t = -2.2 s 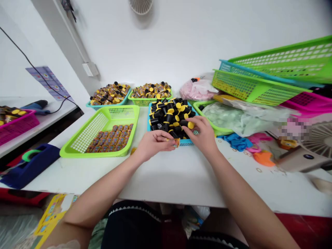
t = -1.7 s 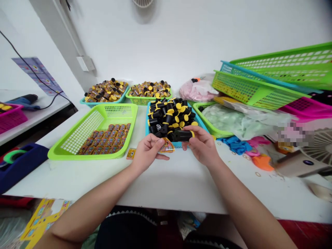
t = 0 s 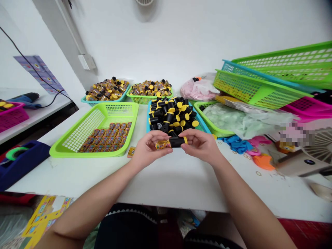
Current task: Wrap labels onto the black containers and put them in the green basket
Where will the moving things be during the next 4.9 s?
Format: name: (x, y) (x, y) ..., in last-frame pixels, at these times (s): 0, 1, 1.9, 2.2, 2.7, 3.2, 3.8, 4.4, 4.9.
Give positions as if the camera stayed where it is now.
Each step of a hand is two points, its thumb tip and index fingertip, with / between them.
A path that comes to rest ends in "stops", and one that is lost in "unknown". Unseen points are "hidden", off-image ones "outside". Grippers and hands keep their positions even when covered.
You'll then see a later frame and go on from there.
black container with yellow lid: (177, 142) (172, 151) (166, 147) (162, 150) (161, 151) (161, 154) (158, 156) (106, 120) hidden
yellow printed label sleeve: (162, 145) (166, 152) (164, 149) (160, 153) (160, 154) (158, 156) hidden hidden hidden
left hand: (172, 151)/(165, 137) (170, 156)/(175, 146) (175, 155)/(161, 134) (174, 159)/(165, 141) (171, 156)/(162, 137) (173, 163)/(169, 139) (165, 160)/(164, 154) (120, 125)/(117, 123) (113, 120)/(111, 117)
right hand: (181, 146)/(180, 138) (174, 155)/(167, 147) (165, 156)/(163, 143) (163, 159)/(161, 146) (161, 159)/(159, 149) (162, 162)/(160, 157) (162, 161)/(160, 156) (176, 139)/(174, 129) (183, 132)/(181, 130)

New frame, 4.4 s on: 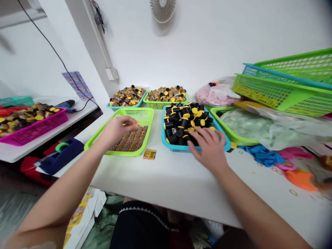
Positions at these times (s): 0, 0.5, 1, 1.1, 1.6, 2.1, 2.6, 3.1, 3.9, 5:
black container with yellow lid: hidden hidden hidden hidden (195, 134) (205, 132) (205, 136) (207, 135) (196, 143) (187, 154)
yellow printed label sleeve: hidden hidden hidden hidden hidden (181, 162) (177, 170) (187, 160) (172, 150) (174, 153)
small stack of yellow labels: (150, 154) (150, 154) (150, 154) (156, 156) (176, 162) (177, 165) stops
left hand: (139, 129)/(136, 127) (132, 123)/(130, 121) (163, 176)/(164, 160) (160, 165)/(157, 152) (173, 171)/(180, 166) (177, 159)/(181, 160) (173, 174)/(174, 179) (184, 158)/(179, 162) (181, 150)/(173, 154) (178, 155)/(181, 155)
right hand: (191, 144)/(190, 134) (199, 138)/(196, 136) (197, 138)/(195, 138) (197, 137)/(197, 130) (191, 138)/(192, 130) (200, 135)/(205, 126) (200, 137)/(202, 129) (203, 138)/(204, 128) (199, 148)/(198, 137) (189, 154)/(185, 152)

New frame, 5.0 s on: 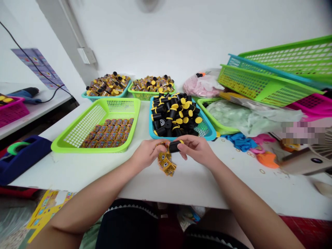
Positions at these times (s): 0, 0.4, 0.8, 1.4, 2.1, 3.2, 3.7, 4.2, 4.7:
black container with yellow lid: (176, 146) (175, 144) (170, 148) (165, 146) (163, 143) (137, 142) hidden hidden hidden
black container with yellow lid: hidden hidden hidden hidden hidden hidden hidden (188, 113) (203, 122)
yellow printed label sleeve: (162, 146) (163, 146) (165, 148) (163, 149) (162, 146) (133, 143) hidden hidden hidden
left hand: (167, 147)/(170, 147) (174, 153)/(170, 133) (168, 156)/(168, 126) (174, 150)/(147, 119) (169, 145)/(165, 133) (141, 148)/(138, 134) (112, 117)/(110, 113) unknown
right hand: (178, 145)/(174, 143) (175, 144)/(174, 141) (166, 154)/(170, 147) (166, 158)/(164, 142) (168, 154)/(166, 143) (194, 128)/(190, 125) (193, 129)/(188, 128) (187, 118)/(184, 109) (201, 126)/(203, 117)

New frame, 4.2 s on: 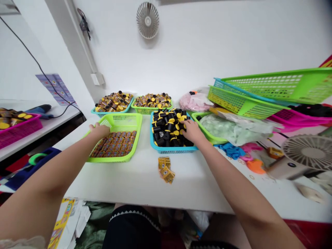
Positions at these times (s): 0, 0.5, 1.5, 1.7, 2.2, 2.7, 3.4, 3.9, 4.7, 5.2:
black container with yellow lid: (184, 125) (196, 134) (188, 139) (187, 140) (187, 149) (185, 150) (176, 152) (171, 157) (170, 155) (128, 118)
yellow printed label sleeve: hidden hidden (156, 180) (172, 159) (180, 156) (179, 155) (173, 154) (170, 159) (168, 158) (127, 118)
right hand: (183, 130)/(181, 122) (195, 137)/(196, 129) (188, 142)/(187, 134) (186, 144)/(189, 136) (193, 145)/(186, 142) (188, 148)/(183, 144) (183, 151)/(183, 152) (170, 164)/(170, 152) (168, 165)/(167, 157) (192, 134)/(188, 131)

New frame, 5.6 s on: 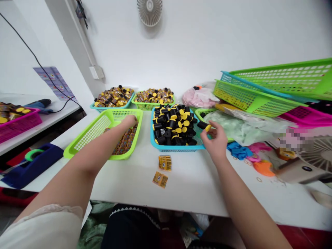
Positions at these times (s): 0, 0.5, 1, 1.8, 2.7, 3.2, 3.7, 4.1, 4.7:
black container with yellow lid: (131, 120) (135, 126) stops
black container with yellow lid: (204, 127) (203, 130) (197, 131) (189, 148) (182, 155) (173, 147) (167, 155) (167, 158) (165, 161)
yellow printed label sleeve: (160, 180) (160, 180) (172, 181) (179, 153) (176, 158) (171, 151) (166, 157) (166, 160) (163, 163)
right hand: (203, 131)/(207, 121) (204, 133)/(207, 127) (197, 137)/(199, 128) (194, 148)/(189, 140) (185, 155)/(179, 150) (167, 163)/(170, 144) (169, 163)/(167, 153) (168, 163)/(165, 158) (170, 168)/(165, 165)

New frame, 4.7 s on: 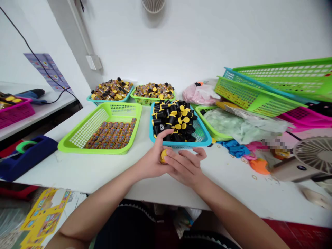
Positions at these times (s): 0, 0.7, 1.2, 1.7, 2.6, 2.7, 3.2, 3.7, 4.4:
black container with yellow lid: (164, 156) (157, 158) (126, 112) hidden hidden hidden hidden hidden hidden
black container with yellow lid: hidden hidden (175, 135) (187, 133) (192, 134) (192, 130) (181, 142) (175, 146) (168, 141)
yellow printed label sleeve: (162, 158) (155, 161) (126, 112) hidden hidden hidden hidden hidden hidden
yellow printed label sleeve: hidden hidden hidden hidden (176, 158) (179, 153) (173, 150) (166, 150) (165, 144)
left hand: (179, 165)/(176, 132) (168, 168)/(161, 148) (133, 118)/(129, 114) unknown
right hand: (169, 164)/(164, 161) (161, 168)/(159, 157) (174, 136)/(174, 134) (182, 132)/(184, 132) (187, 133)/(190, 125) (191, 133)/(195, 124) (182, 137)/(182, 134) (177, 151)/(174, 141) (166, 153)/(167, 138)

